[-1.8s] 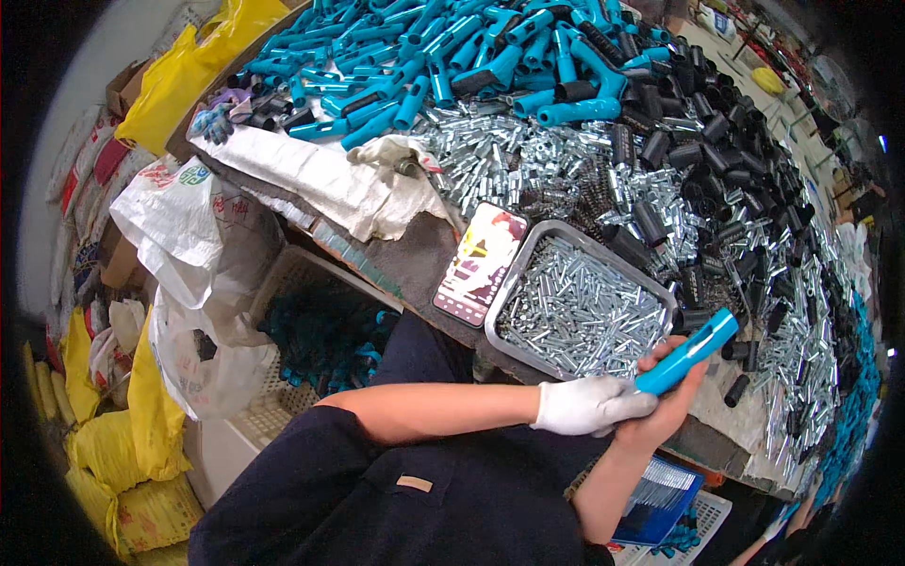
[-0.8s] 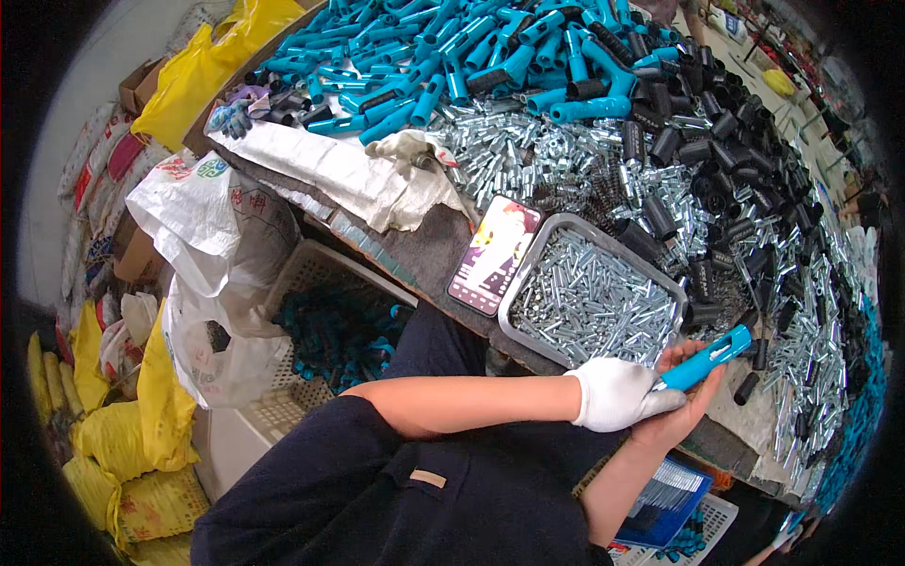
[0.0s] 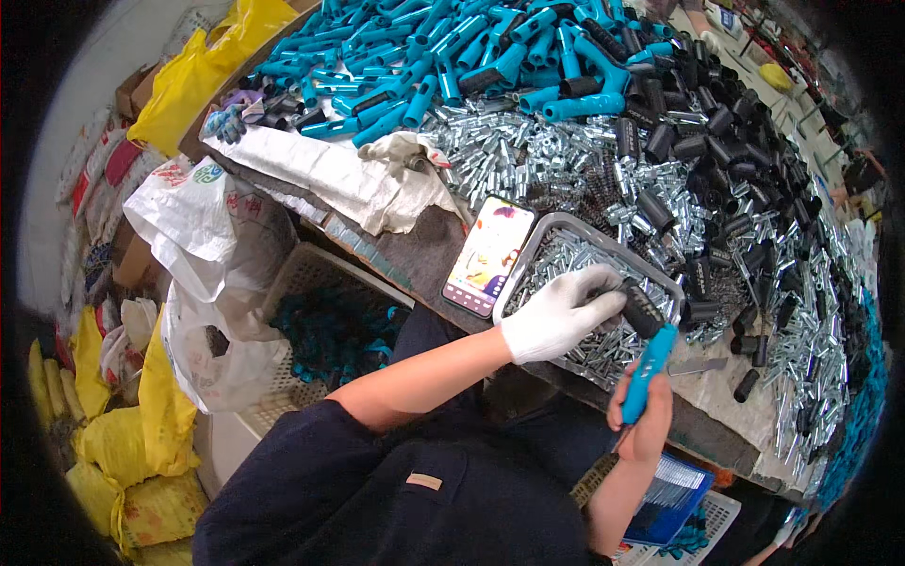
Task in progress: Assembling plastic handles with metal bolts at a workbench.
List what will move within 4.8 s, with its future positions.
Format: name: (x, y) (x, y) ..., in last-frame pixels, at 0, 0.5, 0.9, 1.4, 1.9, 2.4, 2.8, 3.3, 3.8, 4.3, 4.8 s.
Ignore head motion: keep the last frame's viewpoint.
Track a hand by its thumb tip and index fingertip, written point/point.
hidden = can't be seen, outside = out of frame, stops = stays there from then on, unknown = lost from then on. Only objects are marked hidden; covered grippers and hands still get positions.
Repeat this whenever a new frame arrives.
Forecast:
teal plastic tube with metal shaft: (642, 382) (599, 393) (633, 403) (601, 409) (612, 366) (607, 370) (606, 368) (609, 371) (602, 383) (600, 375) (600, 373)
black grip sleeve: (639, 307) (587, 316) (582, 303) (607, 315) (626, 325) (620, 327) (620, 323) (621, 329) (614, 347) (613, 335) (616, 327)
teal angled handle with black top: (588, 105) (588, 105) (588, 105) (588, 105) (588, 105) (588, 105) (588, 105) (588, 105) (588, 105) (600, 103) (654, 193)
left hand: (618, 297)/(615, 302) (570, 307)/(568, 306) (589, 322)/(587, 276) (639, 343)/(618, 332) (518, 153)/(514, 148) (529, 153)/(527, 140) (519, 153)/(506, 144) (591, 185)/(589, 182) (634, 313)/(641, 304) (578, 117)/(574, 107) (665, 211)/(639, 167)
right hand: (667, 372)/(639, 365) (607, 384)/(586, 387) (639, 396)/(614, 394) (618, 374)/(588, 374) (636, 332)/(612, 320) (631, 333)/(608, 321) (632, 332)/(607, 319) (629, 335)/(607, 323) (619, 347)/(602, 339) (619, 342)/(599, 327) (618, 338)/(603, 332)

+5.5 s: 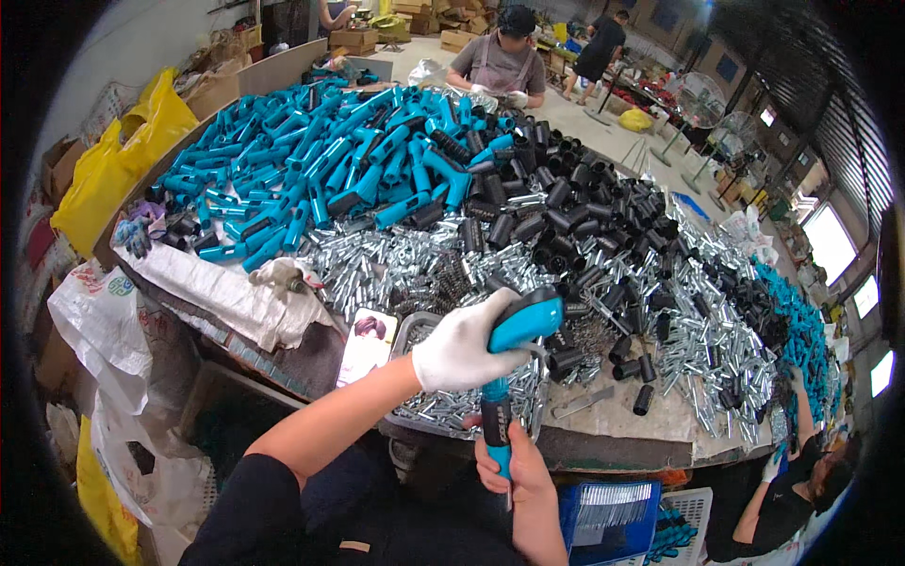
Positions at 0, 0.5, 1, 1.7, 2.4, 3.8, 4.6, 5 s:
teal plastic tube with metal shaft: (499, 456) (550, 476) (542, 511) (548, 479) (528, 447) (554, 464) (558, 475) (556, 468)
black grip sleeve: (495, 419) (544, 448) (543, 489) (546, 446) hidden (591, 467) (600, 484) (589, 476)
teal angled handle with black top: (515, 331) (533, 388) (535, 414) (524, 406) (547, 350) (620, 480) (636, 503) (618, 494)
left hand: (521, 354)/(517, 312) (562, 335)/(576, 354) (558, 356)/(565, 354) (569, 371)/(576, 367) (608, 381)/(594, 379) (478, 457)/(478, 445) (486, 463)/(472, 470) (483, 457)/(492, 440)
right hand: (511, 418)/(471, 425) (561, 450)/(524, 458) (567, 461)/(536, 460) (567, 449)/(535, 455) (496, 445)/(495, 455) (535, 470)/(536, 442) (529, 473)/(538, 449) (538, 461)/(536, 443)

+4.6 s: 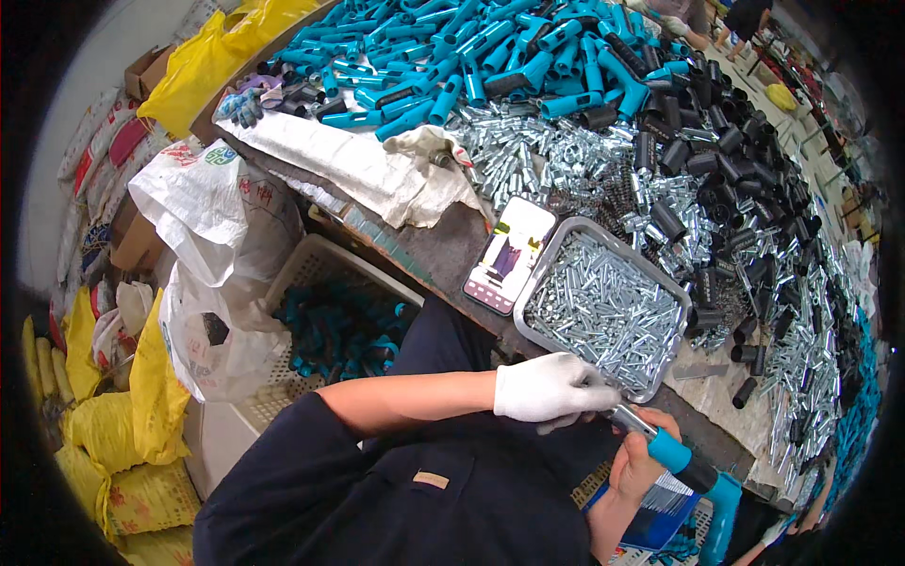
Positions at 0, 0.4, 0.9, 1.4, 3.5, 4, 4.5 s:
teal plastic tube with metal shaft: (665, 449) (667, 440) (667, 434) (668, 435) (662, 440) (672, 426) (678, 431)
black grip sleeve: (697, 474) (691, 461) (691, 458) (690, 456) (708, 448) (724, 419) (728, 424)
teal angled handle with black top: (723, 509) (713, 493) (715, 493) (714, 488) (761, 466) (797, 405) (795, 415)
left hand: (606, 412)/(586, 414) (606, 405)/(621, 388) (607, 395)/(631, 364) (611, 393)/(630, 366) (597, 437)/(605, 420) (600, 454)/(565, 447) (602, 459)/(573, 454)
right hand: (639, 436)/(652, 411) (651, 425)/(652, 403) (649, 419)/(650, 399) (649, 415)/(648, 396) (630, 429)/(632, 411) (640, 413)/(638, 415) (649, 415)/(644, 421)

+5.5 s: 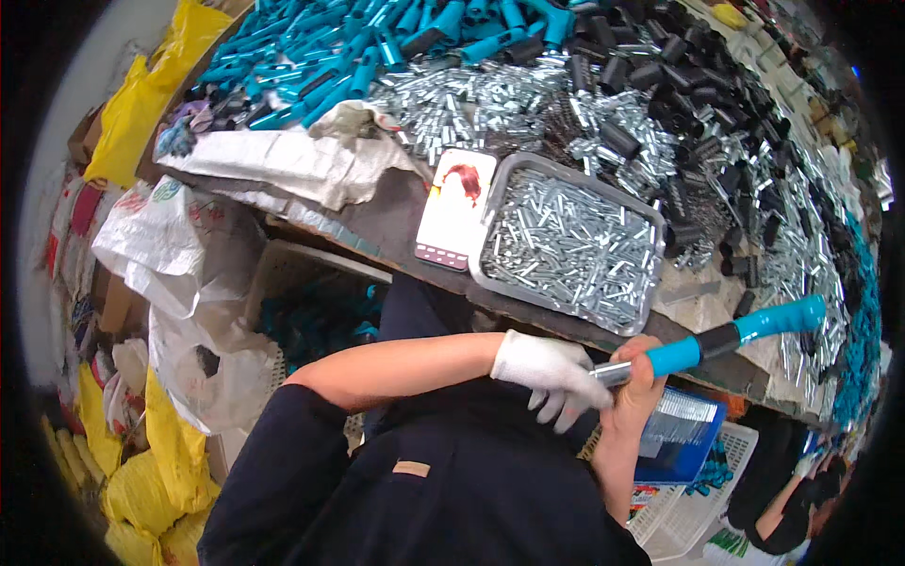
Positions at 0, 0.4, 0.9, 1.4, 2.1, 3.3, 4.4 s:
teal plastic tube with metal shaft: (670, 358) (656, 369) (645, 378) (560, 342) hidden hidden hidden
black grip sleeve: (717, 341) (705, 355) (695, 376) (594, 359) hidden hidden hidden
teal angled handle with black top: (783, 317) (777, 334) (775, 364) (634, 388) (540, 354) hidden (485, 365)
left hand: (603, 407)/(570, 412) (590, 401)/(569, 402) (577, 384)/(580, 372) (518, 309)/(528, 291) (496, 296)/(502, 269) (522, 386)/(527, 370) (511, 388)/(496, 371)
right hand: (640, 349)/(636, 349) (627, 357)/(622, 363) (610, 363)/(609, 367) (653, 390)/(613, 386) (532, 355)/(546, 351) (487, 338)/(496, 319) (530, 326)/(520, 325)

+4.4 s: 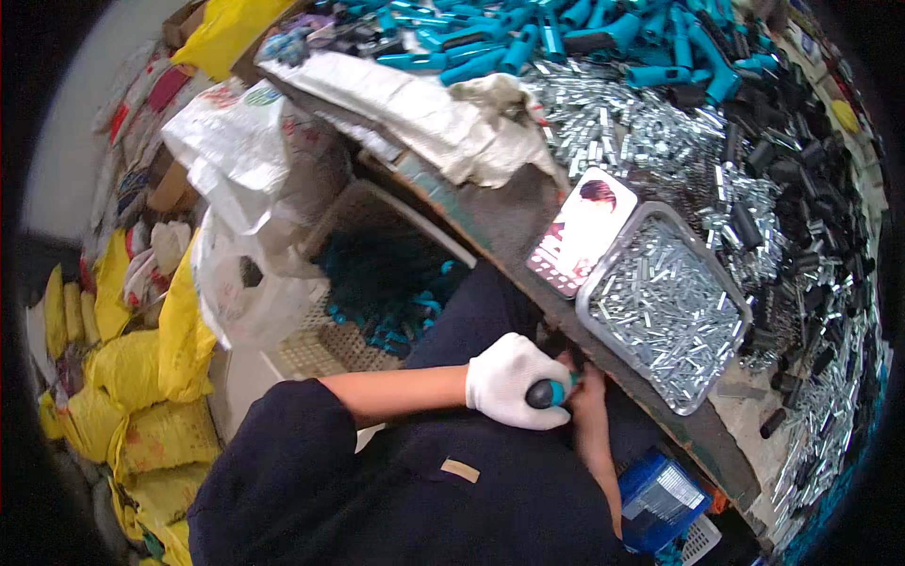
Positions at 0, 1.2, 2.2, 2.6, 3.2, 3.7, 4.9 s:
teal angled handle with black top: (546, 393) (455, 268) hidden hidden hidden hidden hidden
shiny metal tube: hidden hidden hidden (817, 349) (791, 328) (757, 304) (699, 410)
left hand: (560, 424)/(553, 402) (460, 275)/(451, 261) (397, 227)/(389, 202) (474, 173)/(470, 145) (500, 177)/(496, 159) (568, 234)/(572, 204) (685, 430)/(701, 398)
right hand: (584, 358)/(574, 351) (592, 369)/(575, 363) (795, 347)/(798, 345) (840, 367)/(832, 372) (814, 231)/(819, 227) (781, 319)/(785, 319) (721, 441)/(705, 370)

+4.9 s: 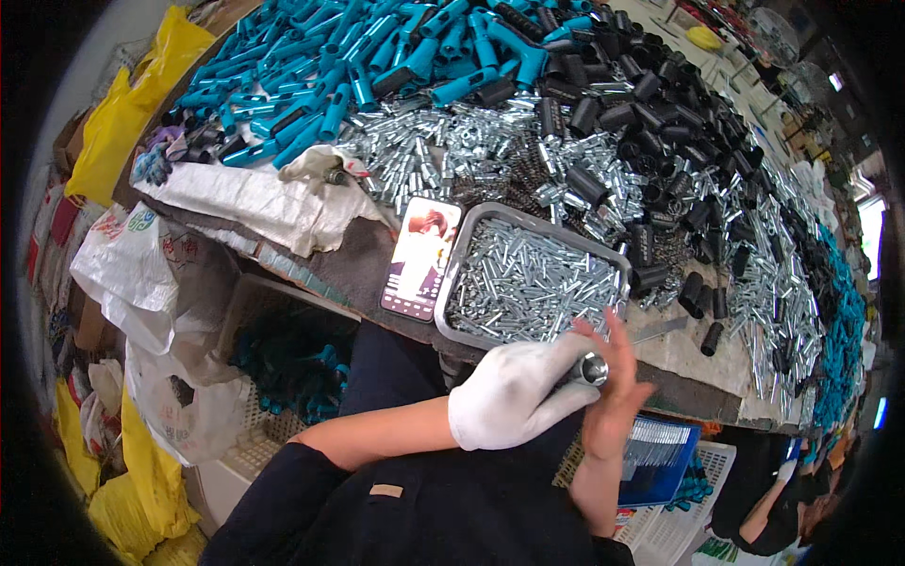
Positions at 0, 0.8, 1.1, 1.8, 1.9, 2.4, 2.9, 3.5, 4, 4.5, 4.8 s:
shiny metal tube: (588, 371) (566, 308) (564, 300) (560, 305) (561, 303) (568, 362) (579, 399) (557, 317) (546, 319) (552, 323) (565, 343)
left hand: (583, 393)/(586, 359) (563, 325)/(557, 306) (560, 319)/(555, 302) (555, 321)/(548, 304) (555, 321)/(548, 303) (565, 383)/(560, 350) (561, 416)/(572, 379) (561, 334)/(546, 330) (542, 336)/(533, 333) (546, 338)/(537, 335) (576, 356)/(561, 339)
right hand: (632, 387)/(591, 330) (681, 284)/(688, 273) (713, 270)/(715, 263) (718, 276)/(713, 270) (721, 276)/(711, 270) (618, 373)/(612, 355) (592, 406)/(588, 387) (630, 443)/(628, 444) (656, 442)/(662, 444) (619, 442)/(621, 439) (620, 444)/(622, 444)

